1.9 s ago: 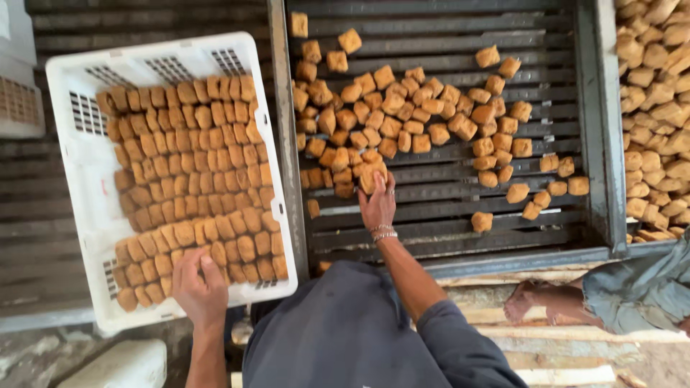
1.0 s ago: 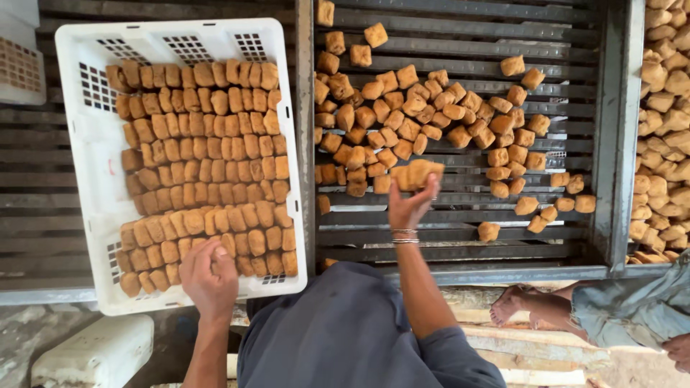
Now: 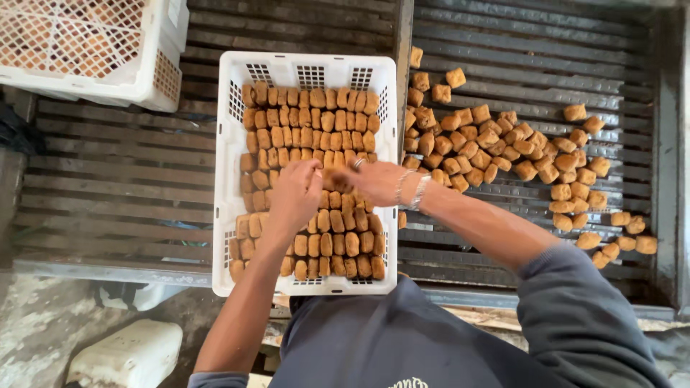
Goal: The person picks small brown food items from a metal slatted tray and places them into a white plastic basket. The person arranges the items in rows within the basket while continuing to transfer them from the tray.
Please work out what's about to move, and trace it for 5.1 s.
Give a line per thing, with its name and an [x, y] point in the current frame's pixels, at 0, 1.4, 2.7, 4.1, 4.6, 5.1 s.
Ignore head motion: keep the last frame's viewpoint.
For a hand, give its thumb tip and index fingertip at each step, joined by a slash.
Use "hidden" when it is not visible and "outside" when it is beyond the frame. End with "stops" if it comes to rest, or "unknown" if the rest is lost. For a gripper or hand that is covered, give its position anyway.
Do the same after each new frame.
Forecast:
bunch of fried tofu cubes: [554, 259] [554, 259] [555, 238] [461, 187] [434, 186] [365, 135]
left hand: [315, 178]/[316, 168] [325, 198]/[319, 184] [316, 192]/[312, 178] [313, 196]/[307, 181] [313, 198]/[307, 183] [277, 207]/[270, 193]
right hand: [368, 193]/[335, 176] [389, 168]/[384, 156] [549, 228]/[572, 224] [455, 194]/[471, 178] [428, 208]/[442, 188] [355, 168]/[374, 125]

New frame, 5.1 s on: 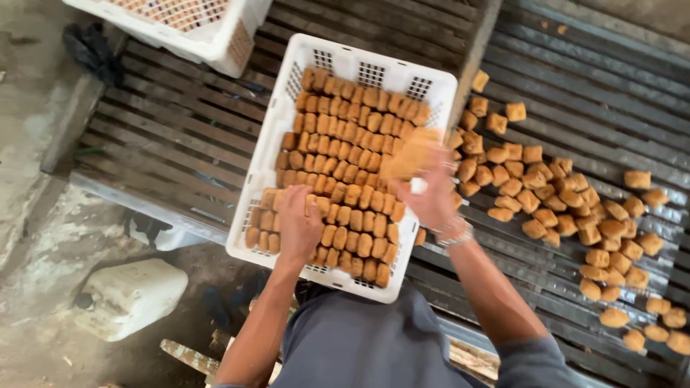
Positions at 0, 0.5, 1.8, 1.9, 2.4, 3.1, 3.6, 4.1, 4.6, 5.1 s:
bunch of fried tofu cubes: [412, 155] [292, 168] hidden hidden hidden hidden hidden hidden hidden hidden
bunch of fried tofu cubes: hidden hidden [607, 286] [620, 277] [621, 254] [572, 214] [563, 194] [530, 219] [542, 213] [370, 174]
left hand: [312, 201]/[309, 186] [297, 149]/[297, 165] [278, 161]/[265, 161] [276, 164]/[263, 163] [268, 175]/[256, 174] [257, 179]/[242, 185] [258, 175]/[241, 180] [264, 175]/[247, 179] [267, 179]/[254, 180] [361, 157]/[353, 168]
right hand: [394, 184]/[424, 147] [323, 191]/[316, 184] [554, 254]/[576, 247] [588, 264]/[610, 261] [602, 257]/[623, 252] [552, 218]/[581, 214] [531, 201]/[574, 189] [508, 224]/[542, 213] [510, 221]/[559, 207] [390, 193]/[375, 178]

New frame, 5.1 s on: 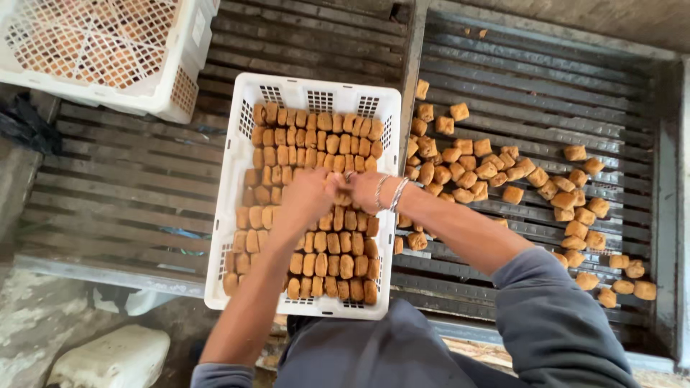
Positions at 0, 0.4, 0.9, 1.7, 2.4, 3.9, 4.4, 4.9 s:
bunch of fried tofu cubes: hidden hidden hidden [474, 222] [467, 192] [428, 187] [339, 144] [259, 170]
left hand: [328, 175]/[323, 186] [316, 179]/[313, 175] [326, 195]/[324, 177] [323, 191]/[322, 176] [325, 189]/[323, 174] [322, 194]/[318, 180] [337, 216]/[322, 195] [245, 155]/[247, 159]
right hand: [363, 203]/[346, 190] [365, 195]/[356, 175] [355, 199]/[354, 185] [487, 196]/[492, 186] [458, 207]/[468, 197] [417, 207]/[428, 181] [341, 175]/[336, 145] [283, 182]/[268, 175]

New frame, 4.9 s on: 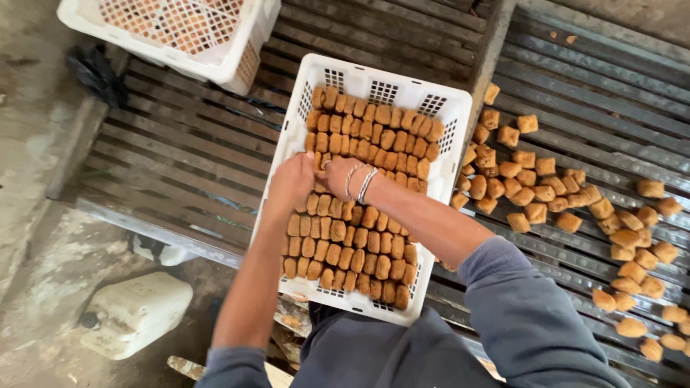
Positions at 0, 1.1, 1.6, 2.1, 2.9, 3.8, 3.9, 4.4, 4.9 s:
bunch of fried tofu cubes: hidden [461, 233] [548, 292] [516, 287] [483, 276] [576, 228] [584, 220] [421, 166] [396, 178]
left hand: [310, 158]/[308, 161] [283, 181]/[279, 174] [276, 182]/[270, 174] [281, 181]/[273, 177] [281, 184]/[274, 181] [283, 181]/[272, 182] [286, 180]/[274, 181] [364, 153]/[362, 148] [389, 168]/[380, 181]
right hand: [337, 188]/[323, 178] [456, 249]/[463, 234] [542, 294]/[554, 293] [500, 286]/[521, 286] [473, 289]/[489, 277] [556, 225]/[603, 226] [559, 230]/[607, 226] [444, 190]/[425, 162] [411, 182]/[399, 171]

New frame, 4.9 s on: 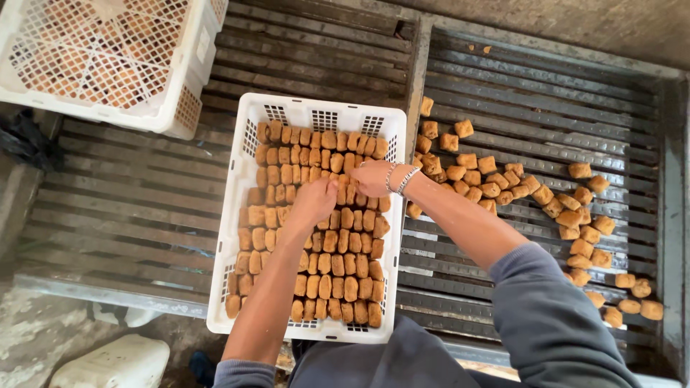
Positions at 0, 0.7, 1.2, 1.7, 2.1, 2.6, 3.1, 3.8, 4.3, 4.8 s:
bunch of fried tofu cubes: hidden hidden [505, 220] [512, 242] [521, 220] [506, 208] [505, 200] [477, 201] [483, 226] [485, 223]
left hand: [335, 179]/[331, 192] [332, 199]/[328, 192] [321, 194]/[315, 187] [327, 192]/[320, 185] [329, 195]/[323, 186] [330, 196]/[324, 188] stops
right hand: [360, 188]/[347, 179] [486, 179]/[488, 166] [508, 228]/[516, 220] [500, 244]/[513, 242] [497, 227]/[519, 225] [502, 214]/[520, 203] [483, 206]/[503, 196] [465, 213]/[489, 195] [469, 236]/[495, 217] [467, 234]/[498, 222]

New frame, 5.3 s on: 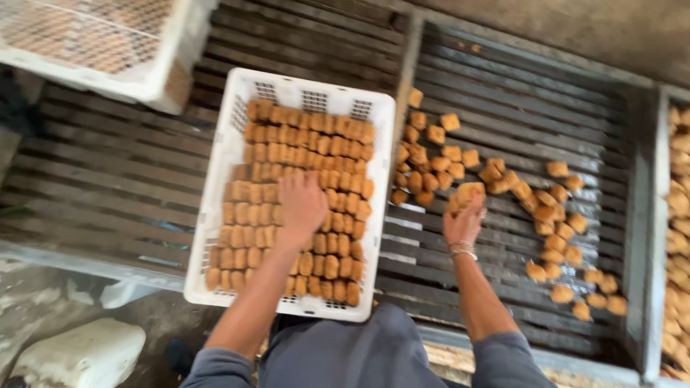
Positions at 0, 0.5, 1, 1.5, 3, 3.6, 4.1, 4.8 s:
bunch of fried tofu cubes: [466, 197] [252, 153] [261, 156] hidden hidden hidden hidden hidden
bunch of fried tofu cubes: hidden hidden hidden hidden hidden [510, 244] [481, 257] [522, 245]
left hand: [319, 192]/[312, 176] [315, 200]/[305, 188] [255, 132]/[252, 156] [262, 154]/[249, 164] [213, 205]/[201, 211] [211, 215]/[202, 219] stops
right hand: [445, 208]/[474, 188] [287, 173]/[250, 147] [275, 170]/[271, 160] [298, 134]/[293, 127] [406, 197]/[413, 184] [500, 244]/[508, 235] [478, 262]/[482, 250] [503, 246]/[522, 243]

